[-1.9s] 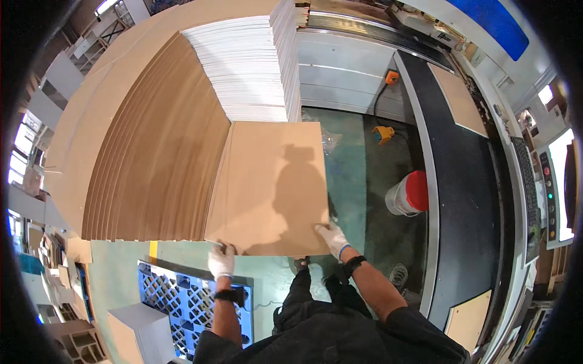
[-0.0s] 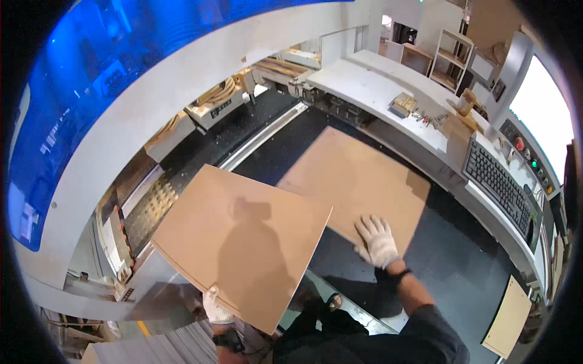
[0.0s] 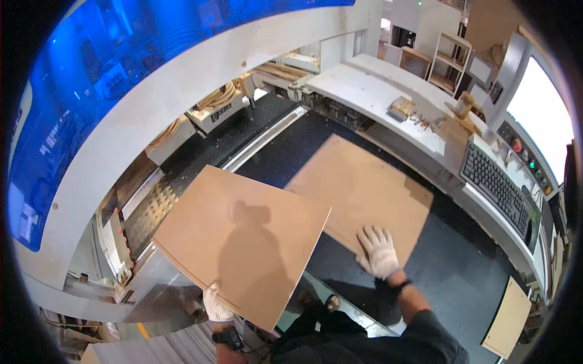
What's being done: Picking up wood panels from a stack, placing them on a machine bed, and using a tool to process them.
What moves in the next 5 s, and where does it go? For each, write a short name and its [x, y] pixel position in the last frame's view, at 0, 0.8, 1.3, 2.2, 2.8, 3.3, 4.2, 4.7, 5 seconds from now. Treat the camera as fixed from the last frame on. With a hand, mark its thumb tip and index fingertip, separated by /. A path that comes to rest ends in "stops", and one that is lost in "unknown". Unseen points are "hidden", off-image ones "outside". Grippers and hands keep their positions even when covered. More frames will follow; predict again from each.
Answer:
grooved wood panel: [241, 246] [277, 175] [283, 137] [297, 143] [296, 139] [294, 129] [304, 130] [375, 161] [375, 161]
wood panel with drilled holes: [361, 196] [428, 261] [436, 271] [427, 252] [411, 251] [407, 256] [397, 285] [410, 304] [440, 331]
left hand: [213, 285]/[218, 274] [265, 228]/[256, 205] [288, 196]/[291, 169] [286, 166]/[288, 145] [290, 163]/[293, 145] [282, 169]/[287, 149] [285, 166]/[290, 152] [369, 238]/[375, 229] [400, 282]/[399, 283]
right hand: [358, 259]/[362, 233] [389, 303]/[407, 282] [397, 305]/[415, 288] [402, 292]/[416, 279] [383, 296]/[398, 280] [370, 298]/[387, 284] [322, 308]/[322, 306] [377, 341]/[384, 339] outside

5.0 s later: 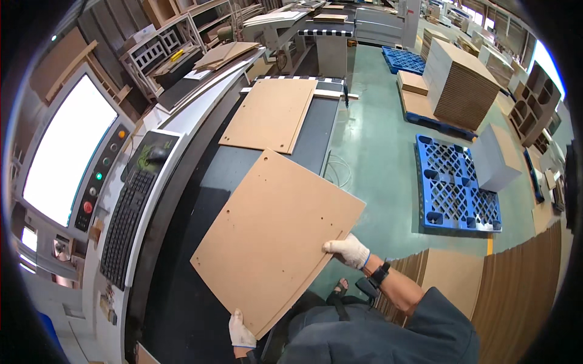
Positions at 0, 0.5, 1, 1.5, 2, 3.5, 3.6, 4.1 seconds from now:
wood panel with drilled holes: [275, 238] [274, 160] [276, 123] [277, 121] [274, 120] [278, 126] stops
blue air blow gun: [346, 93] [346, 93] [346, 93] [346, 93] [346, 93] [316, 97] [316, 102] [250, 118]
left hand: [237, 309]/[241, 302] [255, 213]/[254, 211] [271, 166]/[272, 182] [272, 169]/[271, 179] [295, 172]/[282, 181] [305, 172]/[300, 180] [304, 173]/[299, 181] [281, 179]/[276, 186]
right hand: [324, 244]/[320, 234] [312, 141]/[309, 140] [311, 111]/[314, 117] [309, 110]/[316, 119] [344, 88]/[343, 91] [325, 94]/[317, 92] [324, 99]/[317, 96] [259, 116]/[257, 112]

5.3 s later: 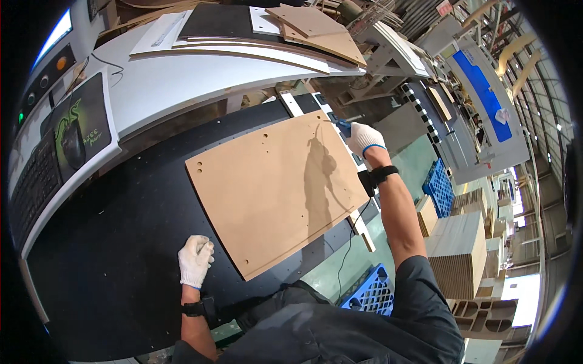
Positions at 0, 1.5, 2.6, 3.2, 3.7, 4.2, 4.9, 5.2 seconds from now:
blue air blow gun: [343, 127] [354, 227] hidden hidden hidden hidden hidden hidden
left hand: [210, 245]/[208, 242] [269, 259]/[266, 251] [345, 216]/[342, 213] [403, 183]/[402, 185] [409, 172]/[405, 172] [435, 150]/[434, 149] [463, 191]/[462, 191] [456, 205]/[454, 205]
right hand: [352, 135]/[354, 135] [349, 241]/[358, 227] [385, 283]/[384, 283] [408, 242]/[406, 243] [448, 198]/[445, 199] [461, 187]/[458, 189] [461, 224]/[458, 228] [457, 233]/[455, 238]

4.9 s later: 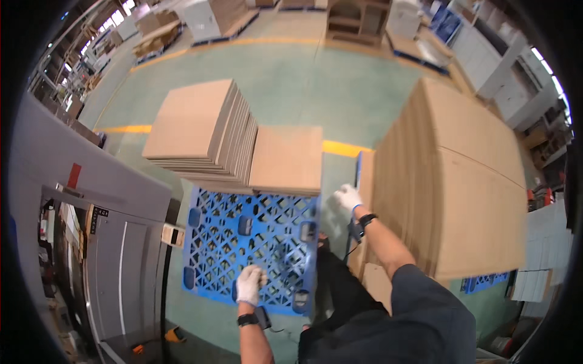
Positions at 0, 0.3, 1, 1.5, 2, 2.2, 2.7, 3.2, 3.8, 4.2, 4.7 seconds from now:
small grooved wood panel: [287, 157] [287, 157] [266, 169] [280, 256] outside outside outside outside outside outside outside
left hand: [250, 274]/[252, 273] [270, 234]/[273, 237] [278, 215]/[280, 217] [294, 302]/[297, 300] [227, 363]/[244, 347] outside/[254, 356] outside outside outside outside outside
right hand: [324, 196]/[329, 192] [314, 169]/[321, 163] [311, 159]/[320, 152] [310, 249]/[308, 243] outside outside outside outside [118, 356]/[116, 346] [96, 355]/[97, 346] [95, 349]/[96, 345]

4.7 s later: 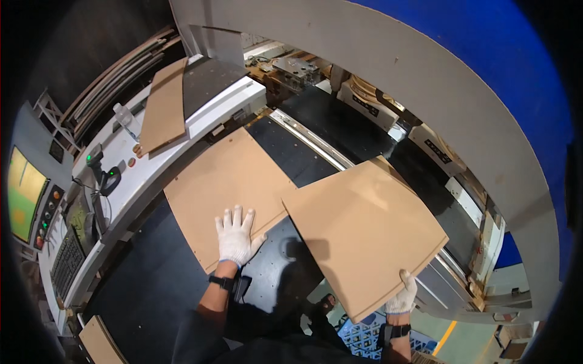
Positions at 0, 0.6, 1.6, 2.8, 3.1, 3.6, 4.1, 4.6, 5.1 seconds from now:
small grooved wood panel: [366, 232] [328, 187] [294, 131] [309, 135] [302, 132] [299, 128] [297, 128] [283, 140] [283, 140]
small wood panel with drilled holes: [230, 196] [195, 255] [184, 280] [185, 286] [183, 288] [181, 287] [181, 286] [178, 295] [188, 337]
left hand: [264, 236]/[250, 211] [232, 304]/[211, 282] [231, 325]/[204, 316] [219, 320]/[194, 309] [223, 323]/[197, 311] [226, 323]/[200, 313] [226, 324]/[201, 315] [206, 341]/[189, 349] outside
right hand: [403, 272]/[401, 260] [369, 221]/[373, 221] [308, 160]/[308, 150] [294, 182]/[295, 163] [296, 182]/[294, 164] [296, 183]/[293, 164] [295, 182]/[293, 164] [230, 238]/[219, 220] [210, 281]/[198, 260]

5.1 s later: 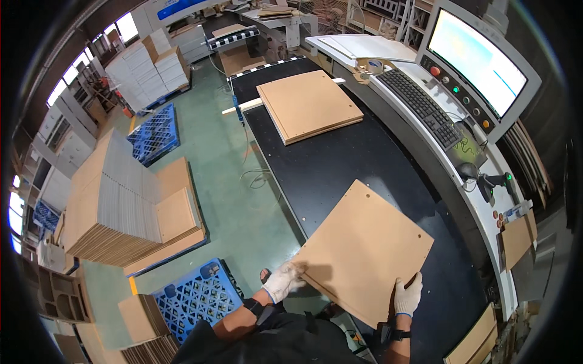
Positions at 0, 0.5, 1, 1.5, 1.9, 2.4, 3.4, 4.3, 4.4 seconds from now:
small wood panel with drilled holes: [364, 250] [333, 237] [328, 152] [310, 110] [303, 101] stops
blue air blow gun: [238, 111] [238, 111] [238, 111] [238, 111] [238, 111] [237, 106] [280, 90] [332, 62] [336, 64]
left hand: [299, 270]/[299, 261] [283, 221]/[288, 215] [297, 162]/[301, 162] [284, 121]/[278, 132] [279, 113]/[273, 123] [239, 95]/[234, 93] [234, 132]/[236, 136] [202, 199]/[201, 203] [200, 204]/[199, 207]
right hand: [402, 279]/[421, 272] [382, 279]/[380, 275] [368, 191]/[371, 189] [342, 146]/[344, 151] [331, 131]/[336, 143] [323, 136]/[323, 146] [275, 95]/[286, 94] [333, 69]/[344, 68] [336, 71]/[347, 70]

